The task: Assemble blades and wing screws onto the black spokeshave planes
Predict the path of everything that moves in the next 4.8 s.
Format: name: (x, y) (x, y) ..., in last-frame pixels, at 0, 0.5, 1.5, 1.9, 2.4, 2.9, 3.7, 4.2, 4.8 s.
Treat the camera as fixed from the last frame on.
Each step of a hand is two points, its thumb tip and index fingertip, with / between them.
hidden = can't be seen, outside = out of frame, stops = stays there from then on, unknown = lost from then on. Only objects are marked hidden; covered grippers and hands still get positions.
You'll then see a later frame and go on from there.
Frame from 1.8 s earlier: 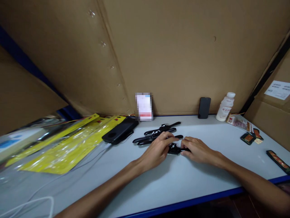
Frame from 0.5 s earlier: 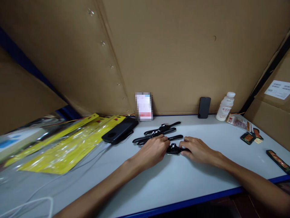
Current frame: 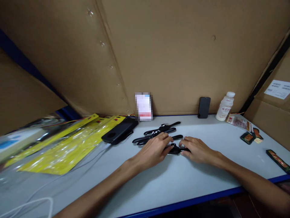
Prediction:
left hand: (170, 146)/(173, 144) (169, 142)/(173, 143) (164, 153)/(173, 148) (164, 154)/(171, 150) (165, 155)/(172, 149) (166, 153)/(172, 149) (169, 147)/(173, 147) (170, 146)/(174, 149) (173, 146)/(176, 150)

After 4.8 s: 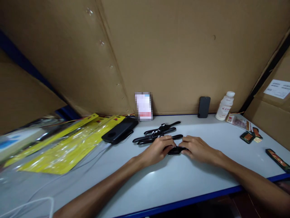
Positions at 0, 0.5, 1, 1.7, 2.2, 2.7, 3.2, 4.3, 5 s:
left hand: (173, 145)/(176, 149) (171, 146)/(176, 149) (165, 154)/(173, 149) (172, 146)/(177, 150) (170, 144)/(171, 147) (171, 151)/(168, 151) (164, 151)/(166, 151) (162, 151)/(164, 151) (166, 153)/(166, 149)

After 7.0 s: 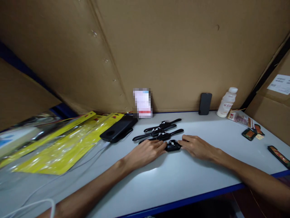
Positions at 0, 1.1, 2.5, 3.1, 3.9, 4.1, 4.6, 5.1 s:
black spokeshave plane: (173, 146) (181, 157) (183, 157) (181, 158) stops
left hand: (165, 150)/(164, 148) (175, 160)/(171, 162) (172, 155)/(169, 154) (175, 164)/(170, 159) (178, 163)/(170, 160) (178, 164)/(170, 161) (176, 160)/(169, 159) (157, 130)/(157, 129)
right hand: (183, 146)/(179, 148) (179, 151)/(184, 155) (183, 155)/(183, 152) (180, 155)/(179, 154) (180, 155)/(181, 153) (179, 154)/(182, 154) (178, 153)/(182, 154) (176, 165)/(176, 154)

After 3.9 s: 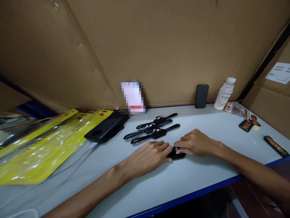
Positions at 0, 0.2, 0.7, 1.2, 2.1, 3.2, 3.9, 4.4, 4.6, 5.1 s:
black spokeshave plane: (178, 153) (177, 153) (176, 152) (176, 154) (176, 140) (173, 150) (170, 148) (178, 138) stops
black spokeshave plane: (159, 133) (159, 133) (159, 133) (159, 133) (171, 132) (184, 126) stops
black spokeshave plane: (150, 129) (150, 129) (150, 129) (151, 127) (193, 122) stops
black spokeshave plane: (159, 121) (159, 121) (159, 121) (159, 121) (159, 121) (159, 121) (159, 121) (159, 121) (159, 121) (163, 116)
left hand: (175, 160)/(167, 156) (175, 160)/(167, 157) (173, 156)/(165, 156) (151, 126)/(151, 124) (168, 139)/(171, 133) (164, 147)/(162, 153) (159, 134)/(161, 135) (157, 133)/(158, 125) (159, 135)/(161, 128) (147, 128)/(149, 124)
right hand: (177, 151)/(178, 148) (176, 150)/(179, 149) (175, 149)/(179, 150) (173, 161)/(173, 150) (182, 139)/(182, 139) (173, 154)/(177, 151) (175, 154)/(176, 150) (178, 141)/(184, 143) (179, 135)/(183, 139) (195, 123)/(196, 122)

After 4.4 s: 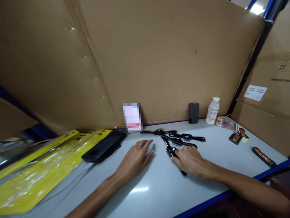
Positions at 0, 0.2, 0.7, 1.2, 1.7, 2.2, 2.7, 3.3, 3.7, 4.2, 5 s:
black spokeshave plane: (173, 154) (172, 153) (173, 153) (173, 153) (171, 158) (166, 161) (165, 163) (164, 160) stops
black spokeshave plane: (159, 132) (159, 132) (159, 132) (173, 125) stops
left hand: (152, 150)/(153, 142) (154, 152)/(156, 145) (142, 146)/(144, 142) (151, 143)/(155, 133) (166, 160)/(171, 156) (163, 160)/(160, 162) (160, 161)/(166, 160) (158, 160)/(164, 155) (158, 160)/(164, 156) (157, 159)/(159, 160) (158, 159)/(163, 156)
right hand: (172, 157)/(178, 159) (173, 151)/(177, 154) (188, 138)/(189, 137) (193, 134)/(195, 138) (175, 167)/(177, 164) (176, 160)/(175, 160) (172, 165)/(173, 163) stops

